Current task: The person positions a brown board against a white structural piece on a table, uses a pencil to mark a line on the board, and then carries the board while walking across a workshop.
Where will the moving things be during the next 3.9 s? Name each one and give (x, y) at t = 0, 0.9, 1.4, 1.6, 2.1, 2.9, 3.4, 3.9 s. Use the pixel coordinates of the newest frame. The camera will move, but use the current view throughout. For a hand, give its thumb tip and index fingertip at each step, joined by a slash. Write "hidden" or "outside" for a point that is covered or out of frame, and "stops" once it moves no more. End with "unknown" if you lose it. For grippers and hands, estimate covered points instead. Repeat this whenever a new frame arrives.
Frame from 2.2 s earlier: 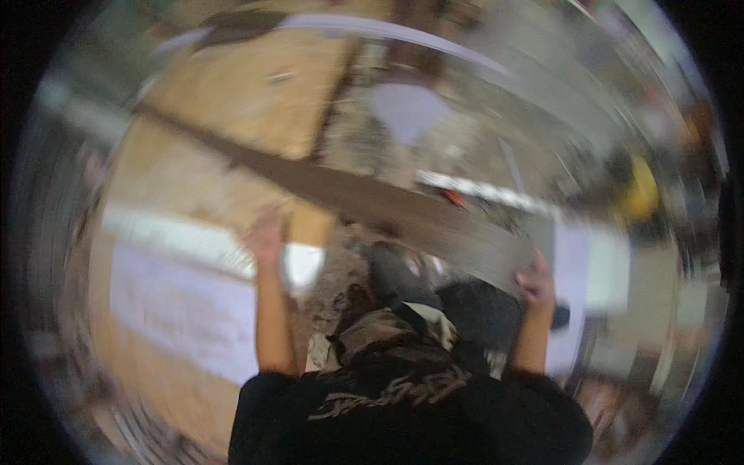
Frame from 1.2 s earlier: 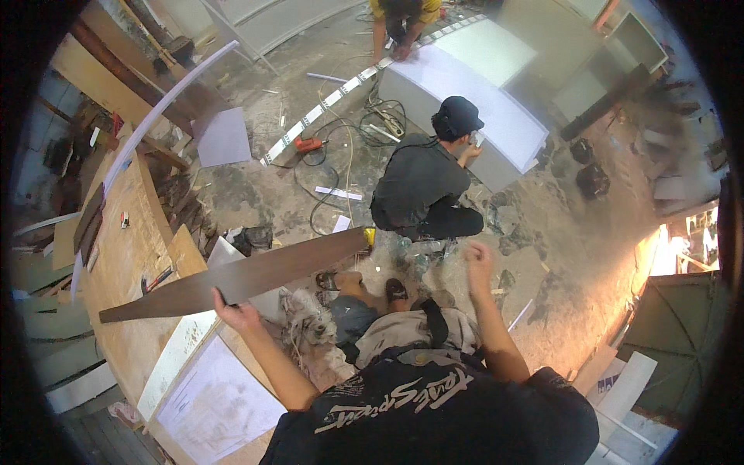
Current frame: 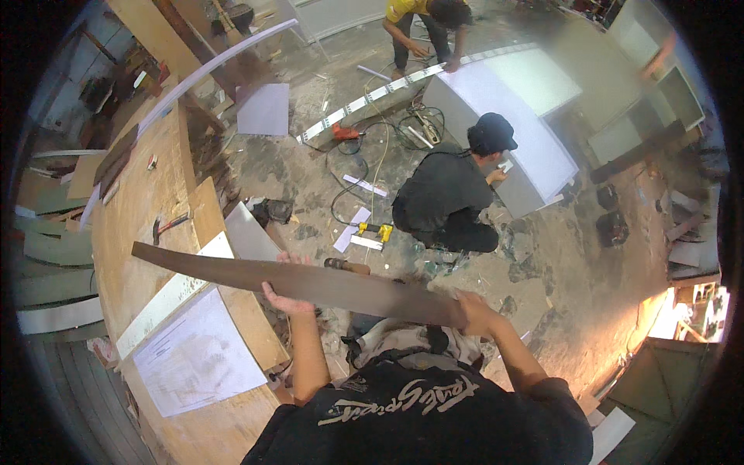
long brown laminate board: (305, 285) (302, 270) (312, 284) (300, 308) (327, 319) (308, 286) (314, 274) (306, 273)
left hand: (262, 282)/(276, 257) (254, 276)/(262, 258) (255, 299)/(234, 294) (241, 324)/(225, 325) (251, 331)/(237, 338) (270, 301)/(259, 309) (267, 291)/(255, 307) (267, 283)/(258, 292)
right hand: (454, 326)/(450, 284) (473, 306)/(457, 260) (485, 302)/(478, 269) (476, 298)/(464, 269) (474, 291)/(460, 266) (445, 261)/(439, 261) (424, 238)/(429, 246) (412, 238)/(410, 242)

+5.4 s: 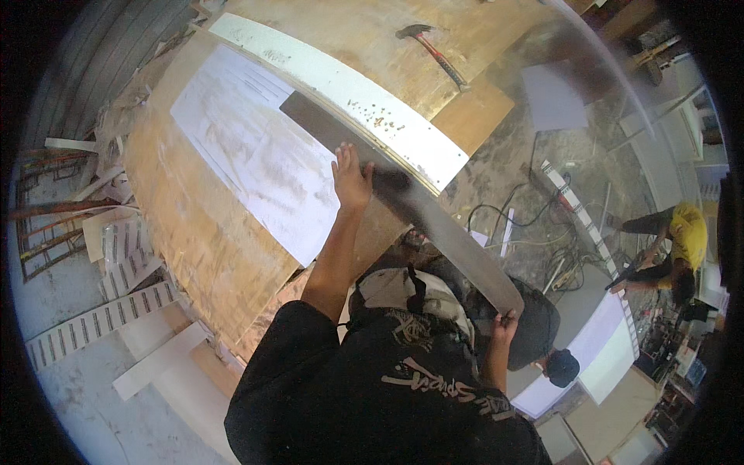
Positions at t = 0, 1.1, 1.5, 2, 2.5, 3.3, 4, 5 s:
long brown laminate board: (413, 201) (378, 206) (347, 234) (363, 202) (383, 244) (414, 220) (419, 212) (423, 215)
left hand: (370, 162)/(349, 144) (384, 196)/(344, 163) (424, 223)/(329, 145) (442, 234)/(348, 147) (362, 223)/(307, 203) (385, 189)/(346, 175) (388, 170)/(359, 150) (386, 165)/(363, 144)
right hand: (516, 307)/(511, 304) (508, 322)/(506, 321) (518, 319)/(513, 314) (511, 319)/(506, 312) (501, 327)/(499, 320) (509, 330)/(507, 327) (515, 322)/(512, 316) (485, 270)/(494, 268)

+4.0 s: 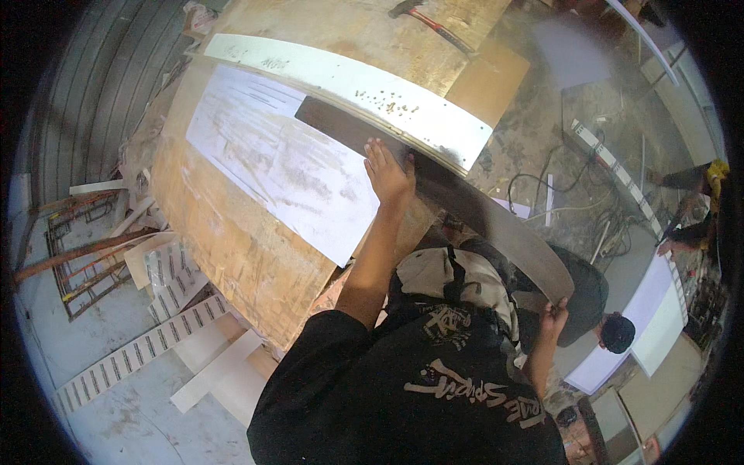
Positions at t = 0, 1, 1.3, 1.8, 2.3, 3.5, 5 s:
long brown laminate board: (451, 194) (454, 197) (452, 194) (439, 186) (429, 181) (423, 178) (417, 168)
left hand: (410, 156)/(377, 140) (407, 151)/(380, 133) (406, 148)/(378, 132) (396, 142)/(368, 127) (391, 151)/(359, 139) (397, 163)/(367, 143) (364, 124)/(340, 115)
right hand: (563, 298)/(560, 292) (527, 247)/(536, 244) (527, 242)/(536, 250) (521, 237)/(531, 246) (508, 224)/(521, 233) (484, 204)/(498, 215) (464, 186)/(485, 201)

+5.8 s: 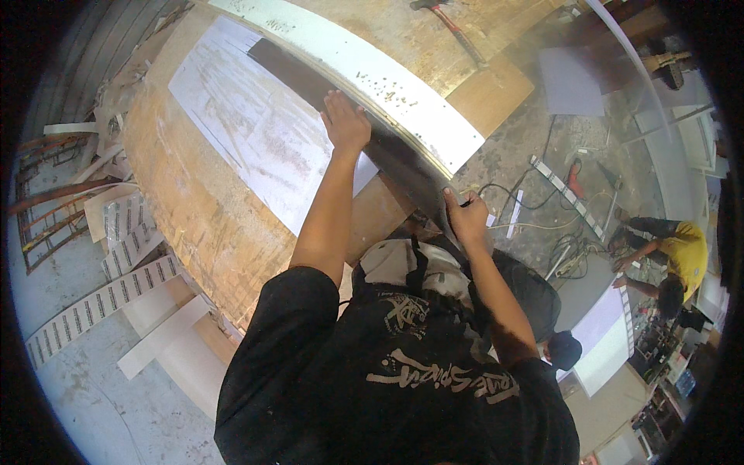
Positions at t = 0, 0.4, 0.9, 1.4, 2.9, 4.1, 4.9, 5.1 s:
long brown laminate board: (401, 160) (397, 159) (396, 158) (393, 159) (395, 162) (382, 145) (385, 153) (391, 161)
left hand: (360, 108)/(338, 92) (352, 99)/(329, 84) (350, 96)/(328, 82) (362, 112)/(342, 93) (361, 112)/(340, 93) (349, 97)/(326, 84) (348, 104)/(331, 92) (357, 123)/(338, 108)
right hand: (447, 192)/(463, 206) (438, 181)/(454, 197) (441, 188)/(455, 199) (440, 187)/(453, 200) (475, 205)/(483, 207) (445, 238)/(457, 194) (444, 246)/(456, 199) (444, 246)/(455, 200)

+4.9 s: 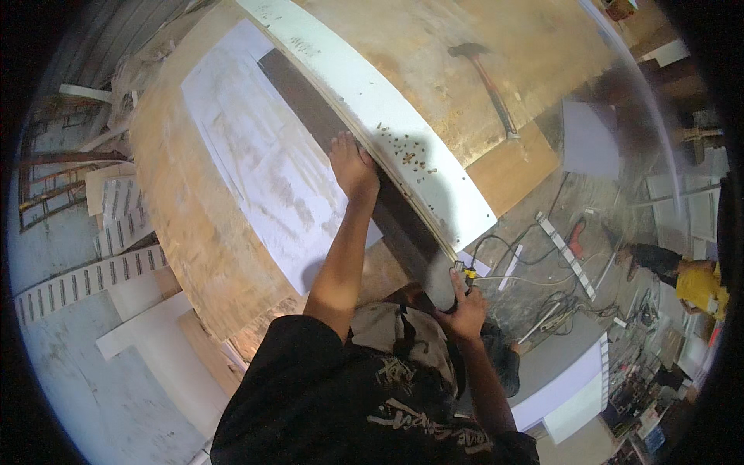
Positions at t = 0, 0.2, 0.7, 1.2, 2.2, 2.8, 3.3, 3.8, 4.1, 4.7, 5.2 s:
long brown laminate board: (393, 213) (398, 222) (383, 209) (372, 165) (358, 155) (355, 145) (353, 142) (359, 156) (364, 161) (362, 161) (355, 155)
left hand: (363, 150)/(347, 134) (369, 175)/(351, 155) (367, 177)/(348, 158) (375, 175)/(357, 157) (446, 286)/(426, 264) (444, 260)/(424, 225) (444, 262)/(425, 229) (441, 278)/(416, 258) (444, 280)/(418, 261) (440, 276)/(412, 254) (435, 276)/(404, 249)
right hand: (435, 311)/(455, 270) (435, 311)/(455, 270) (429, 285)/(437, 248) (354, 144)/(319, 105) (356, 135)/(314, 93) (354, 123)/(308, 85) (350, 114)/(303, 83) (366, 133)/(319, 98) (369, 141)/(321, 103) (363, 134)/(317, 93) (355, 118)/(308, 83)

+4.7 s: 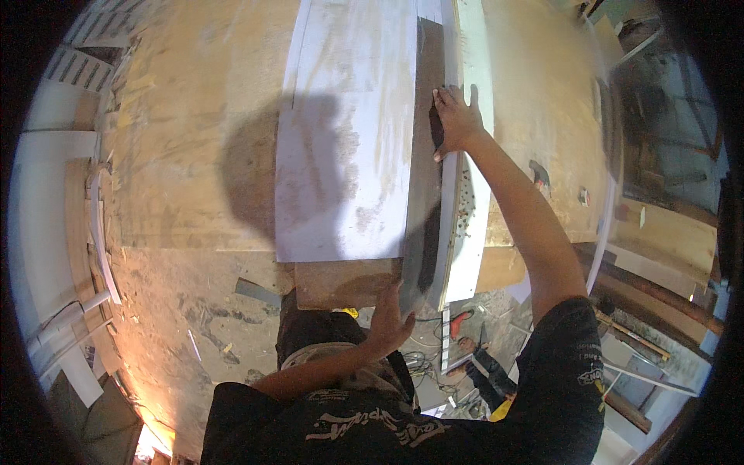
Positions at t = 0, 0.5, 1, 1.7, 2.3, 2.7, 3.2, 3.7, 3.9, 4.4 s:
long brown laminate board: (425, 180) (425, 171) (429, 149) (425, 160) (427, 161) (427, 156) (421, 159) (422, 167) (421, 168) (426, 154)
left hand: (411, 314)/(399, 282) (408, 311)/(401, 276) (422, 276)/(425, 241) (417, 267)/(419, 225) (416, 270)/(418, 224) (418, 264)/(419, 217) (417, 256)/(418, 208) (414, 262)/(416, 212) unknown
right hand: (440, 159)/(440, 91) (443, 139)/(440, 75) (443, 118)/(439, 56) (433, 152)/(439, 88) (437, 144)/(440, 83) (434, 140)/(439, 82) (425, 160)/(439, 98) (426, 159)/(438, 100) (428, 161)/(438, 100) (431, 151)/(440, 92)

